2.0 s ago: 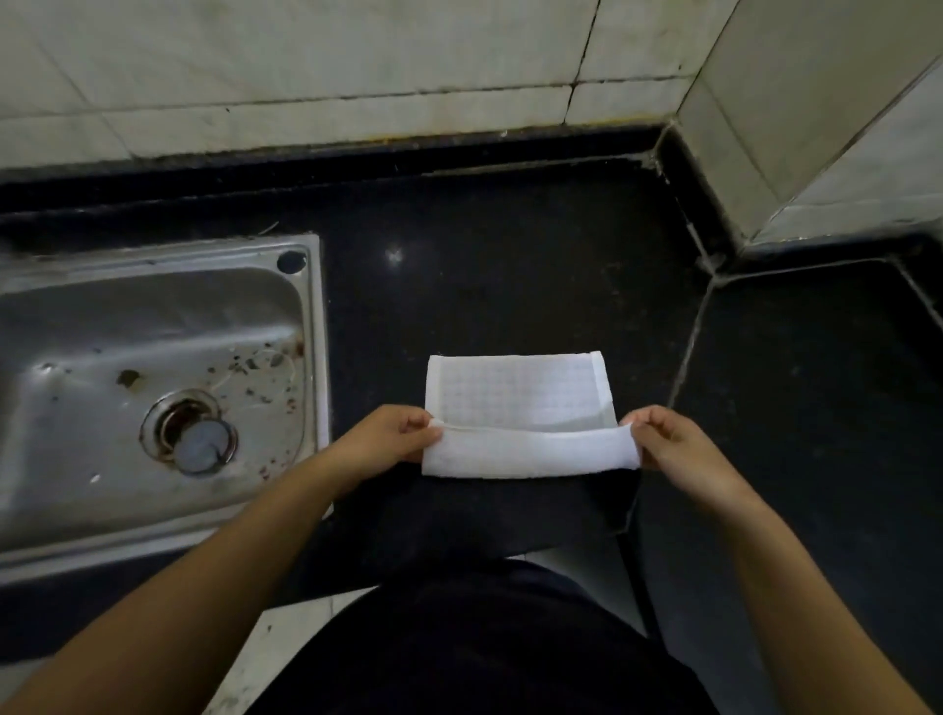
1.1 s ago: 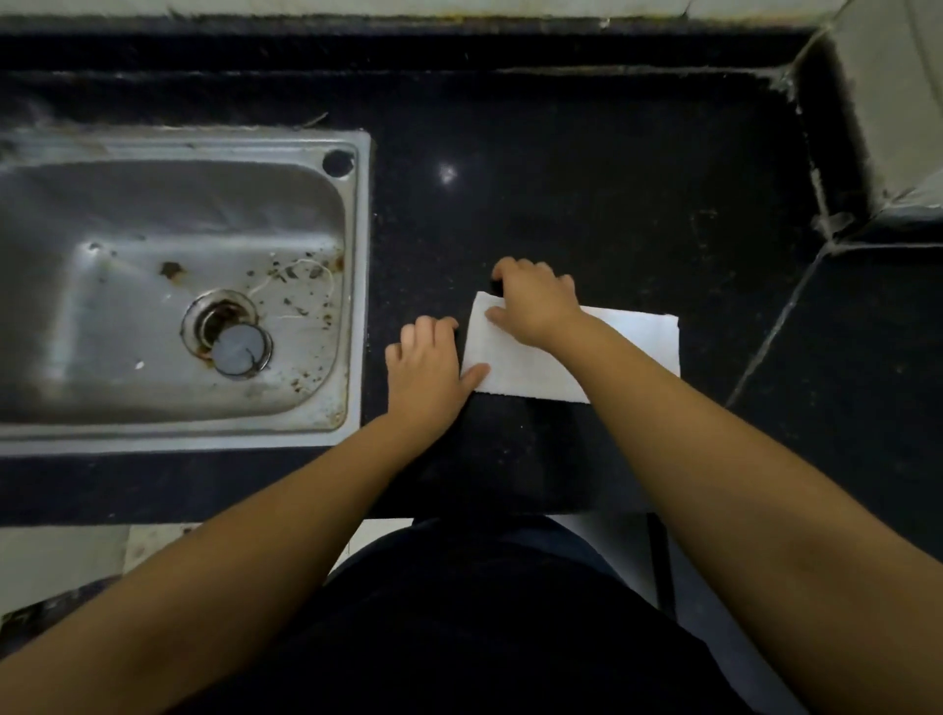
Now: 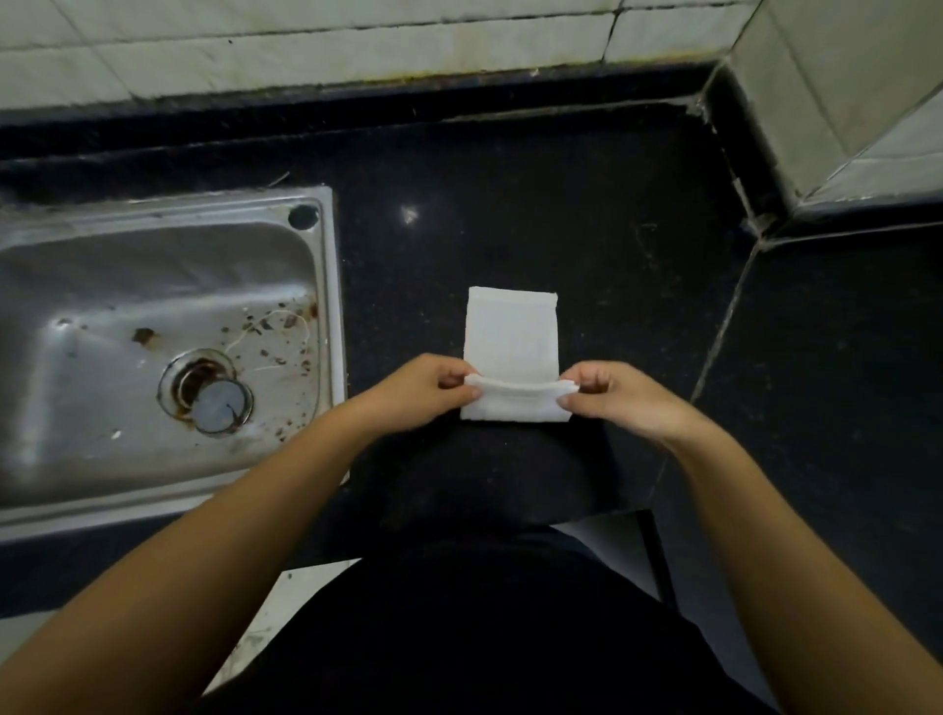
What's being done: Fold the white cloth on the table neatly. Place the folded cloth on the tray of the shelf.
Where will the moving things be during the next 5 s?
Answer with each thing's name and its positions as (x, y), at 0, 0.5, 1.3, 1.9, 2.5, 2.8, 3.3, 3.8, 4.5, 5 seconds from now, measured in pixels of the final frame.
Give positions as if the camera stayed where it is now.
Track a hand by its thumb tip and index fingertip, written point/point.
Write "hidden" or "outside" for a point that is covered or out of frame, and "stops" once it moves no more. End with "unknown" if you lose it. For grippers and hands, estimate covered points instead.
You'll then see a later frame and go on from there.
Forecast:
white cloth: (513, 355) (513, 331) (575, 367) outside hidden hidden hidden hidden hidden hidden
left hand: (479, 390)/(481, 400) (476, 301)/(468, 300) (535, 345)/(543, 320) outside unknown
right hand: (561, 402)/(553, 403) (546, 293)/(552, 288) (609, 377)/(610, 376) outside unknown

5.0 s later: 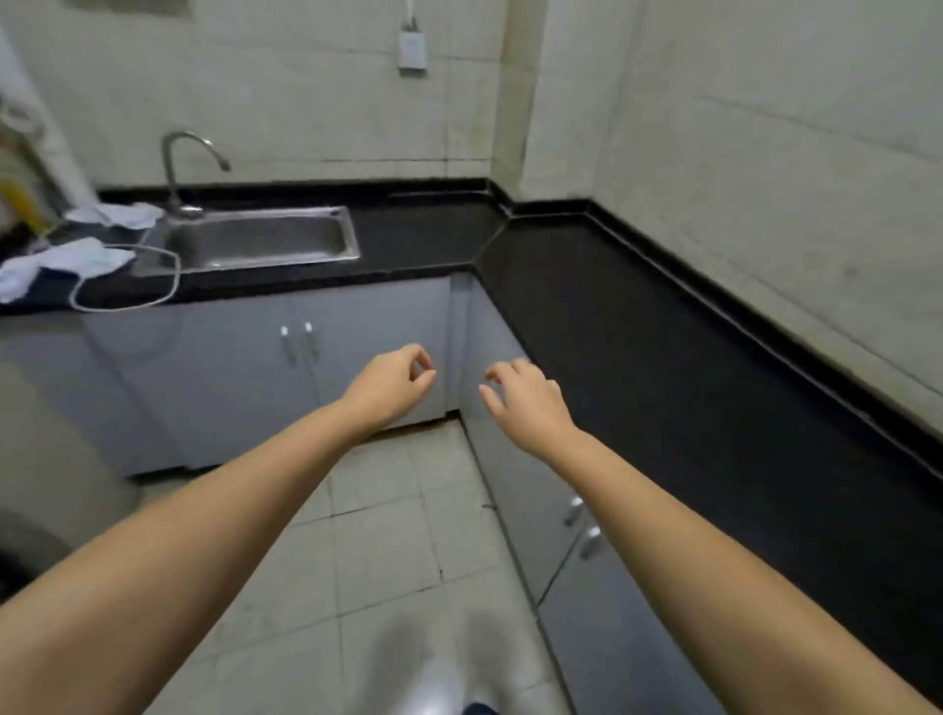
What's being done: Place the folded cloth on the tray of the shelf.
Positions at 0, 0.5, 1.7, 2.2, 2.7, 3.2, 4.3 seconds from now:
white cloth: (85, 258) (85, 258) (83, 251) (137, 192) (319, 174) (416, 162) (434, 230)
left hand: (432, 369)/(429, 371) (240, 318)/(240, 321) (90, 275)/(92, 279) (124, 179)/(124, 180) (313, 177)/(310, 183) (391, 159)/(393, 164) (410, 233)/(407, 230)
right hand: (482, 384)/(490, 374) (296, 309)/(302, 307) (118, 267)/(122, 271) (157, 172)/(146, 168) (338, 185)/(329, 172) (449, 147)/(444, 150) (466, 232)/(472, 229)

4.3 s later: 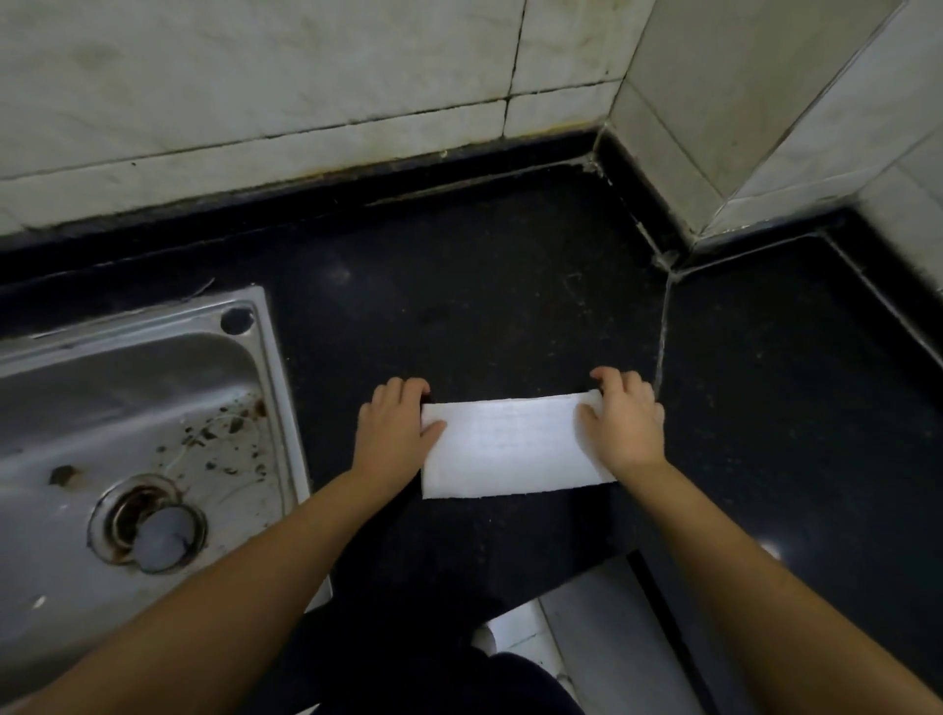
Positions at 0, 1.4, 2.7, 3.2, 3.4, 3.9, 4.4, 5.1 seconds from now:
white cloth: (516, 445) (545, 438) (546, 390) outside outside hidden hidden hidden
left hand: (440, 412)/(428, 387) (493, 482)/(498, 482) (510, 382)/(502, 366) outside outside unknown
right hand: (588, 399)/(595, 371) (574, 463)/(569, 462) (571, 389)/(571, 384) outside outside unknown

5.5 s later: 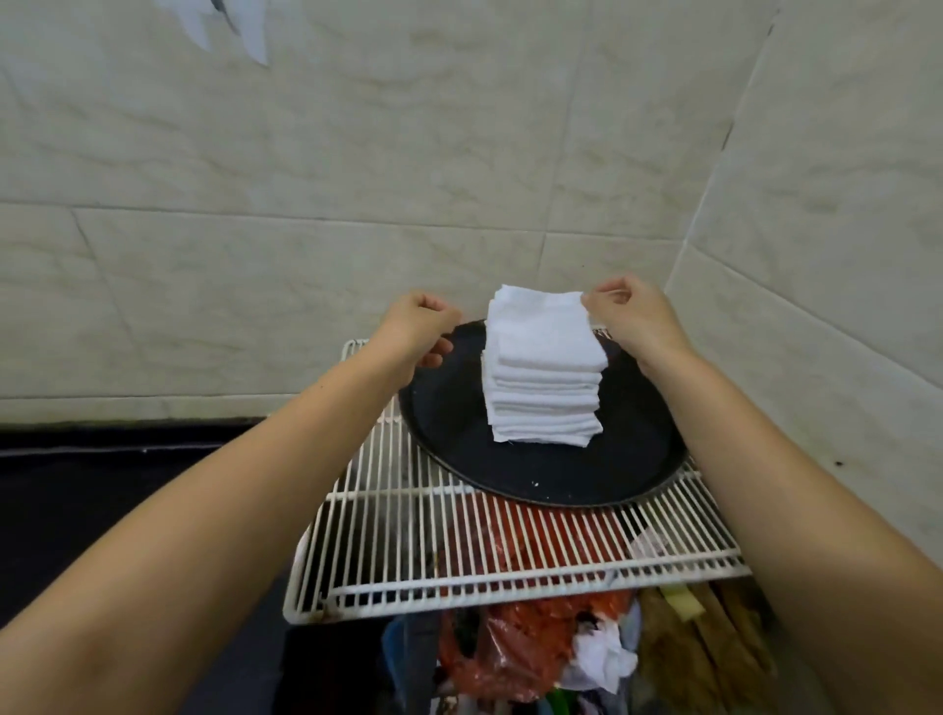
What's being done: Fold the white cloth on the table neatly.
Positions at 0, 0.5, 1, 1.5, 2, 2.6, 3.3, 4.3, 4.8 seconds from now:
left hand: (458, 311)/(449, 313) outside unknown
right hand: (583, 294)/(591, 291) outside unknown

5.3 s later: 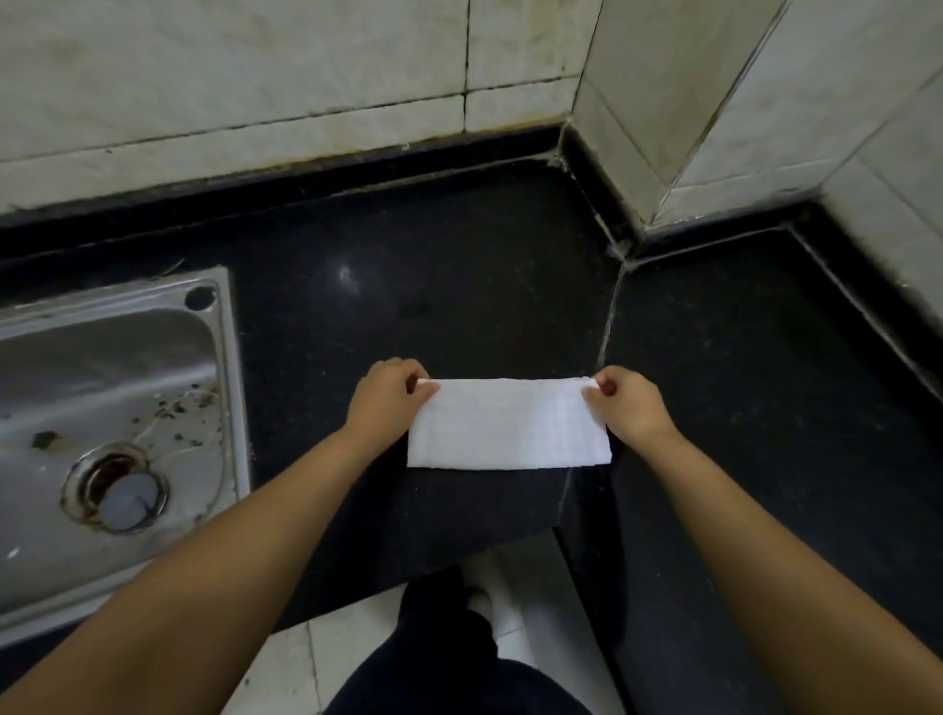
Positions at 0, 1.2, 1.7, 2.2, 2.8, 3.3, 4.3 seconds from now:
white cloth: (508, 423) (447, 270) (442, 400) (442, 385) (445, 371) (606, 525) hidden
left hand: (432, 381)/(426, 389) (407, 277)/(407, 274) (410, 412)/(413, 418) (401, 356)/(377, 350) (407, 374)/(405, 364) (557, 485)/(567, 484) unknown
right hand: (590, 387)/(594, 398) (492, 251)/(489, 247) (477, 401)/(476, 402) (465, 342)/(478, 326) (473, 366)/(470, 364) (650, 545)/(637, 515) unknown

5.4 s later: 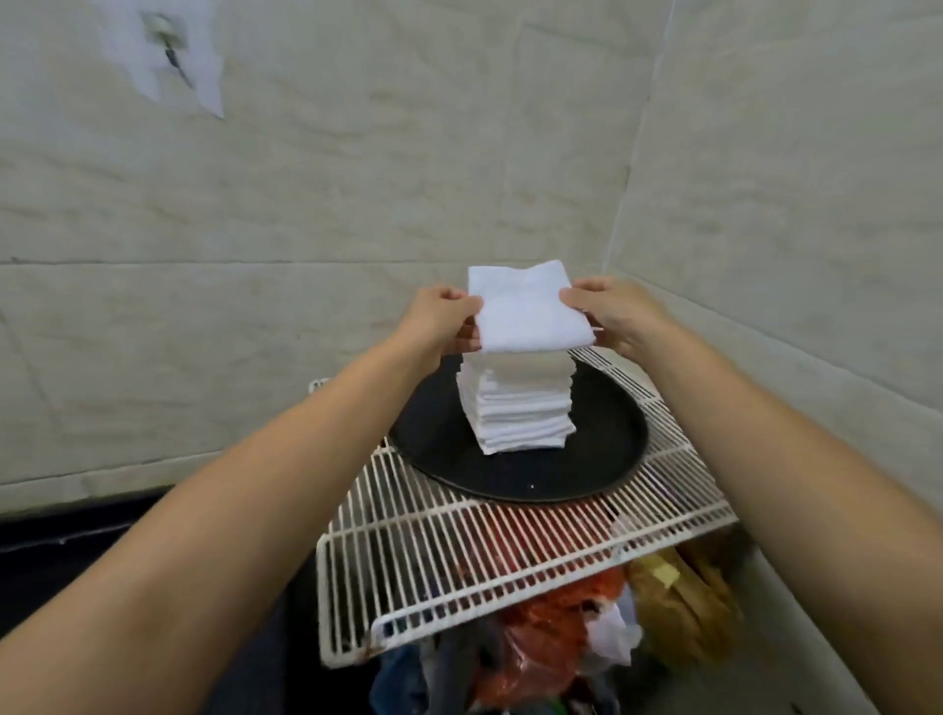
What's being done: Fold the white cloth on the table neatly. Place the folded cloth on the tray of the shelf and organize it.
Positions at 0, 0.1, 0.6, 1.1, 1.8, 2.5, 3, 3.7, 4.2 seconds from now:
white cloth: (526, 308) (525, 310) (502, 337) (520, 333) (520, 334) (539, 345) (554, 348) (549, 348) (533, 339)
left hand: (479, 303)/(470, 308) (482, 305)/(474, 309) (442, 326)/(440, 344) (488, 347)/(506, 361) (487, 363)/(523, 384) (501, 333)/(525, 363) (514, 343)/(537, 377) (495, 331)/(527, 367) (482, 358)/(524, 376)
right hand: (558, 296)/(560, 295) (553, 298)/(557, 297) (545, 320)/(541, 324) (548, 347)/(534, 374) (553, 345)/(522, 365) (589, 401)/(582, 411) (582, 384)/(604, 410) (606, 363)/(619, 382) (582, 347)/(540, 367)

